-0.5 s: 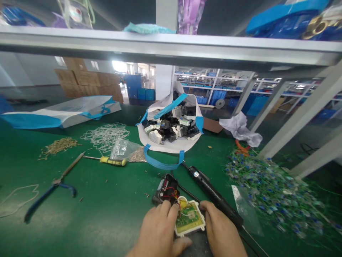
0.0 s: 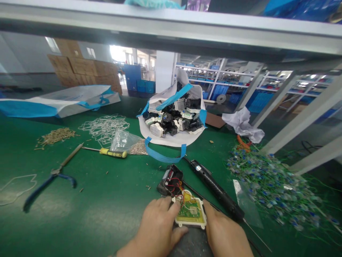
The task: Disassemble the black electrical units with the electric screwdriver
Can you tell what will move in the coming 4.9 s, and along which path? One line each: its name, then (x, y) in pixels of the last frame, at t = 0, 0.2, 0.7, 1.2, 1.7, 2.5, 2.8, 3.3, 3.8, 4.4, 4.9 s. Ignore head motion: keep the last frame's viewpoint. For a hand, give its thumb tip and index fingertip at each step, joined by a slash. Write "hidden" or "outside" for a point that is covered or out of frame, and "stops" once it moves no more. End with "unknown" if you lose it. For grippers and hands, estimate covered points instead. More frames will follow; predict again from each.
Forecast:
left hand: (182, 230)/(181, 204) (179, 229)/(180, 208) (176, 236)/(179, 216) (172, 232)/(184, 207) (172, 231)/(189, 216) (172, 224)/(187, 212) (170, 223)/(188, 213) (170, 223)/(190, 215) (172, 223)/(190, 215) stops
right hand: (214, 218)/(203, 202) (214, 216)/(201, 198) (213, 212)/(198, 202) (206, 217)/(189, 212) (207, 212)/(195, 207) (199, 206)/(197, 199) (197, 210)/(197, 200) (195, 211)/(195, 201) (197, 212)/(196, 202) stops

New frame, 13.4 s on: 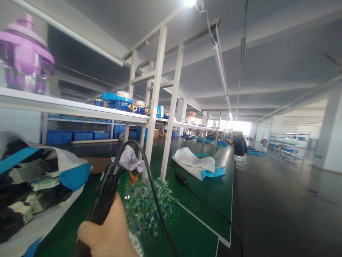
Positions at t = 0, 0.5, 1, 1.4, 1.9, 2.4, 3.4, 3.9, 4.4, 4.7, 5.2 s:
black electric screwdriver: (102, 203) (91, 218) (50, 238) outside outside outside outside outside outside outside outside
right hand: (83, 236)/(95, 201) outside/(64, 220) outside/(59, 216) outside/(21, 246) outside/(12, 254) outside outside outside outside outside outside/(19, 250)

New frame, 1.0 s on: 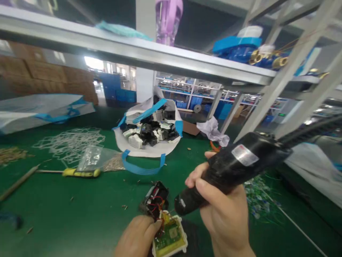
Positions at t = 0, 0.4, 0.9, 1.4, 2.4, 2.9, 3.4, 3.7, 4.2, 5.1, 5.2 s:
black electric screwdriver: (230, 171) (199, 170) (189, 170) (186, 169) (187, 169) (188, 168) (189, 168) stops
left hand: (159, 247)/(163, 225) outside/(157, 233) outside/(155, 234) outside/(155, 237) (156, 256)/(155, 246) outside/(155, 246) (156, 256)/(156, 245) (155, 256)/(156, 246) stops
right hand: (199, 178)/(210, 154) (178, 178)/(188, 160) (173, 178)/(181, 161) (171, 179)/(179, 164) (171, 178)/(179, 167) (172, 177)/(180, 166) (173, 177)/(181, 165) (172, 178)/(180, 166) (173, 176)/(182, 161) (174, 178)/(180, 166) (175, 178)/(180, 166)

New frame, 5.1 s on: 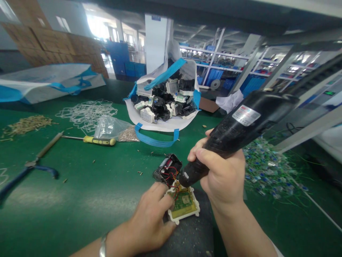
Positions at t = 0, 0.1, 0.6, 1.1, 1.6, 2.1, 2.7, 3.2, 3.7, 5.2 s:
left hand: (171, 215)/(172, 211) (170, 215)/(172, 211) (170, 216)/(172, 212) (170, 214)/(172, 212) (173, 214)/(173, 212) (173, 216)/(173, 213) (171, 214)/(174, 212) (175, 213)/(174, 214) (175, 214)/(174, 217) (174, 215)/(174, 218)
right hand: (198, 150)/(208, 136) (199, 150)/(208, 136) (198, 150)/(206, 137) (200, 149)/(206, 137) (200, 149)/(207, 137) (201, 148)/(208, 134) (202, 144)/(213, 128) (201, 146)/(209, 131) (200, 149)/(207, 135) (201, 148)/(207, 139)

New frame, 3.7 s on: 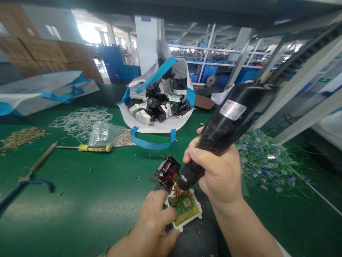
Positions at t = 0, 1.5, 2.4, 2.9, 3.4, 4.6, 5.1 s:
opened electrical unit with white circuit board housing and black case: (180, 199) (179, 199) (179, 199) (180, 195) (170, 182) (166, 178) (165, 179)
black electric screwdriver: (221, 133) (221, 133) (221, 134) (291, 135) (308, 152) (252, 157) (243, 158)
left hand: (175, 218)/(175, 221) (175, 220)/(174, 223) (174, 220)/(174, 223) (172, 216)/(174, 207) (155, 177)/(163, 191) (167, 190)/(166, 181) (167, 193)/(163, 180)
right hand: (193, 150)/(199, 135) (194, 149)/(200, 139) (194, 149)/(199, 137) (251, 137)/(267, 117) (306, 141)/(328, 118) (208, 161)/(220, 131) (190, 169)/(202, 142)

